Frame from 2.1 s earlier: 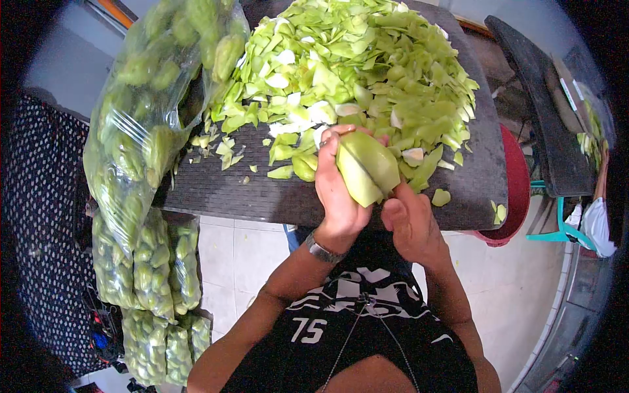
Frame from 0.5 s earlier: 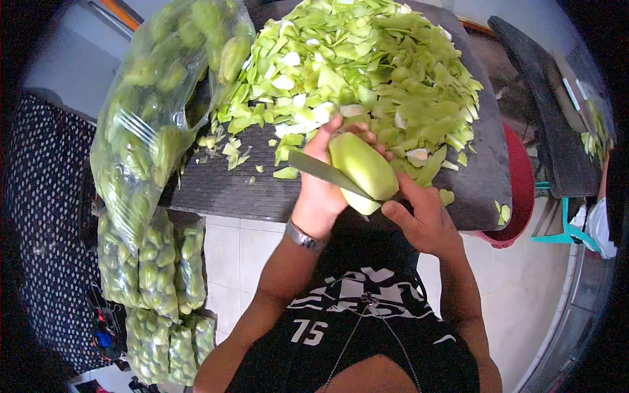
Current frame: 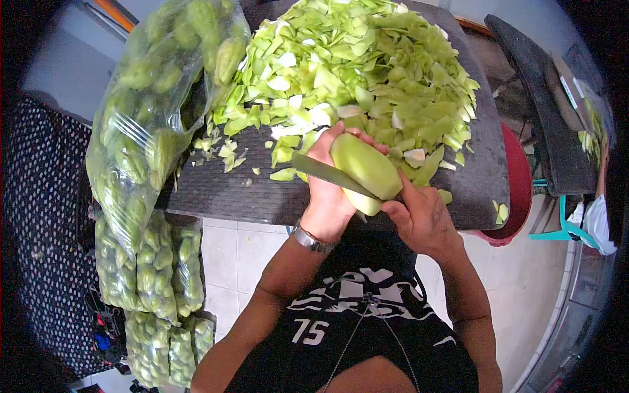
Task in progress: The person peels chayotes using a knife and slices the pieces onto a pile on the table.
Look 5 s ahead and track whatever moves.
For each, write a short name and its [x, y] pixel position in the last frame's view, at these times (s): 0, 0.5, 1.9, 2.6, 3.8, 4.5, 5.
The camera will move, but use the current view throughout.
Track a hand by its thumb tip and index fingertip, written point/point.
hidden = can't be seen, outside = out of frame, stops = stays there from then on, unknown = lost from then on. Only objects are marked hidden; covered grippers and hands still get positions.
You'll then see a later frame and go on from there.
peeled green chayote: [366, 172] [377, 166] [378, 169] [376, 166] stops
kitchen knife: [341, 179] [381, 120] [358, 124] [349, 125] [336, 134] [342, 126] [342, 128]
left hand: [336, 126]/[354, 132] [326, 159]/[363, 133] [360, 162]/[379, 142] [366, 179]/[385, 139] [365, 168]/[375, 133] [377, 170]/[377, 138] [374, 168]/[376, 145]
right hand: [377, 205]/[389, 173] [407, 199]/[397, 190] [370, 201]/[405, 168] [371, 204]/[404, 161] [359, 218]/[398, 153] [362, 212]/[402, 166] [357, 215]/[397, 166]

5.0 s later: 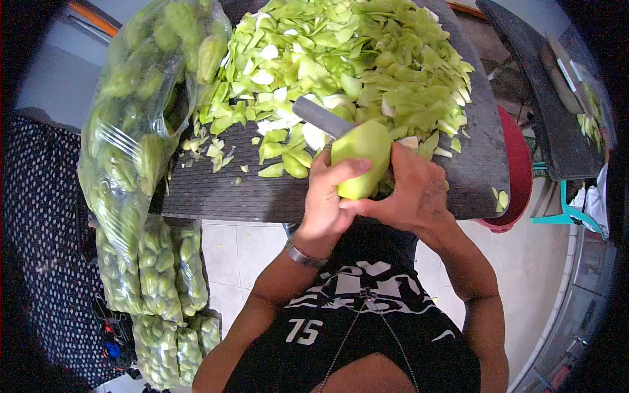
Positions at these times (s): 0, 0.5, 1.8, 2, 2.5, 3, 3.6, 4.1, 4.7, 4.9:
peeled green chayote: [362, 157] [353, 160] [354, 145] [353, 144] [350, 139] [344, 173] [341, 175] [352, 176] [361, 137] [346, 133]
kitchen knife: [327, 120] [316, 124] [320, 112] [319, 110] [320, 111] [297, 181] [296, 192] [304, 182] [308, 133] [304, 127]
left hand: [362, 161]/[364, 136] [354, 194]/[349, 134] [350, 159]/[355, 126] [348, 160]/[354, 123] [302, 120]/[339, 110] [332, 117]/[351, 129] [324, 123]/[344, 134] [314, 129]/[342, 132] [361, 191]/[345, 137] [371, 148]/[359, 123]
right hand: [347, 210]/[388, 157] [354, 201]/[381, 154] [346, 189]/[381, 148] [349, 188]/[381, 145] [367, 173]/[373, 171] [360, 207]/[369, 162] [367, 208]/[374, 163] [370, 202]/[376, 172] [387, 177]/[407, 140] [375, 185]/[392, 140]

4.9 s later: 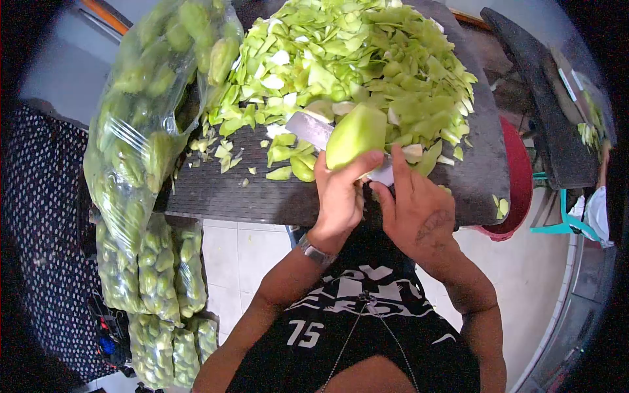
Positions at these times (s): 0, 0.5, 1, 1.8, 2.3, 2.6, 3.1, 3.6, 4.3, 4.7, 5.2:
peeled green chayote: [356, 139] [361, 151] [364, 170] [371, 175] [363, 181] [354, 180] [339, 178] [324, 176] [302, 182] [279, 167] [332, 142]
kitchen knife: [314, 132] [316, 149] [316, 168] [304, 149] [302, 142] [377, 181] [367, 181] [348, 157] [382, 111] [358, 137] [384, 119]
left hand: [379, 153]/[368, 129] [372, 177]/[362, 136] [371, 197]/[365, 157] [387, 161]/[380, 144] [379, 165]/[380, 156] [369, 159]/[373, 149] [348, 157]/[355, 139] [335, 174]/[316, 141] [302, 183]/[301, 165] [276, 172]/[278, 144] [290, 123]/[338, 110]
right hand: [381, 189]/[398, 146] [381, 197]/[407, 138] [382, 214]/[398, 165] [396, 189]/[398, 182] [391, 200]/[394, 190] [387, 193]/[391, 184] [375, 195]/[382, 195] [388, 185]/[398, 184] [409, 154]/[415, 148] [389, 179]/[396, 174] [408, 187]/[401, 170]

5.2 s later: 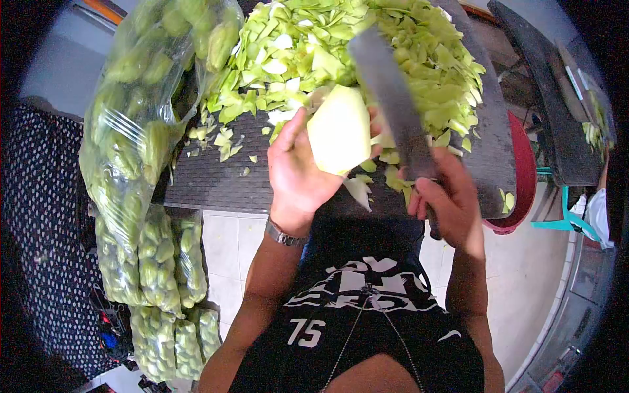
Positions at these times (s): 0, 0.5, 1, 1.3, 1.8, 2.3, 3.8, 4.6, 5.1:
peeled green chayote: [339, 130] [335, 130] [347, 135] [348, 134] [310, 137] [325, 135] [315, 132] [302, 122] [326, 131]
kitchen knife: [395, 106] [351, 131] [322, 158] [320, 150] [444, 114] [427, 95] [450, 108] [352, 172] [352, 161]
left hand: [295, 108]/[346, 95] [317, 117]/[339, 85] [319, 120]/[337, 109] [317, 117]/[337, 111] [275, 112]/[295, 107] [288, 101]/[333, 101] [272, 108]/[316, 98] [251, 106]/[297, 93] [273, 118]/[321, 102]
right hand: [419, 179]/[412, 160] [381, 181]/[396, 145] [352, 195]/[382, 127] [354, 190]/[377, 122] [439, 135]/[445, 108] [448, 106]/[434, 139] [454, 131]/[448, 151] [384, 201]/[407, 199] [380, 194]/[408, 184]

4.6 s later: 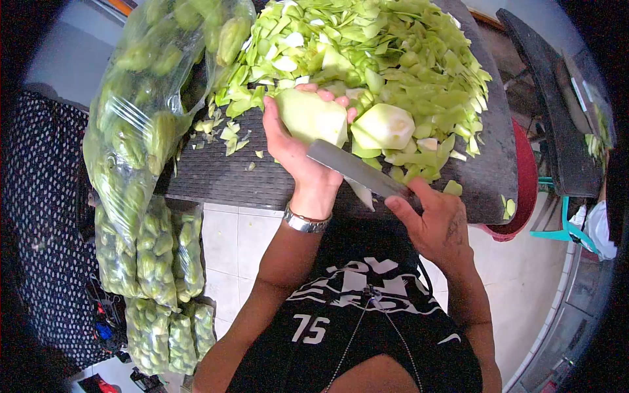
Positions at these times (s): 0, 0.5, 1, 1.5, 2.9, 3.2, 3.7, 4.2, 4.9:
peeled green chayote: [313, 118] [336, 129] [329, 122] [303, 119] [321, 108] [361, 136] [310, 98] [538, 166] hidden
peeled chayote half: [382, 128] [382, 128] [382, 128] [382, 128] [382, 128] [382, 128] [382, 128] [382, 128] [406, 141]
kitchen knife: [359, 171] [359, 160] [356, 159] [368, 152] [407, 144] [429, 132] [434, 145] [429, 124] [480, 138]
left hand: [262, 100]/[309, 90] [285, 112]/[332, 99] [278, 110]/[324, 97] [261, 98]/[296, 84] [295, 79]/[310, 78] [368, 136]/[386, 100] [287, 74]/[308, 66] [531, 141]/[523, 144] [404, 159]/[400, 119]
right hand: [390, 200]/[412, 199] [386, 193]/[412, 185] [376, 190]/[406, 186] [406, 190]/[398, 184] [422, 184]/[416, 152] [433, 179]/[447, 134] [436, 187]/[448, 146] [437, 183]/[439, 172] [475, 168]/[465, 148]

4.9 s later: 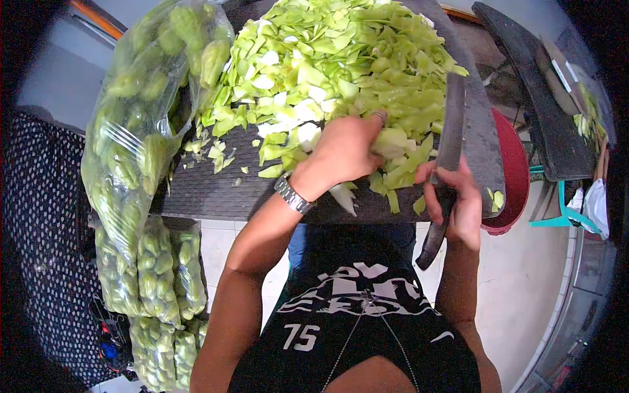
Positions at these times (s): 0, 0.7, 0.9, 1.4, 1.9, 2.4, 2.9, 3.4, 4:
peeled chayote half: [378, 144] [371, 167] [373, 185] [356, 177] [349, 172] [320, 123] [313, 127] [316, 123] [323, 125]
kitchen knife: [451, 133] [347, 204] [344, 200] [343, 178] [381, 96] [361, 97] [397, 133] [375, 169] [372, 169]
left hand: [381, 163]/[374, 124] [375, 190]/[390, 152] [367, 194]/[382, 157] [364, 199]/[371, 158] [361, 180]/[358, 153] [303, 115]/[317, 106] [280, 102]/[322, 93] [286, 96]/[309, 85] [295, 97]/[315, 86]
right hand: [448, 163]/[437, 144] [378, 230]/[389, 135] [382, 224]/[379, 151] [386, 191]/[378, 146] [404, 120]/[407, 117] [352, 142]/[354, 165] [398, 166]/[407, 126] [386, 203]/[388, 150] [385, 203]/[387, 154]

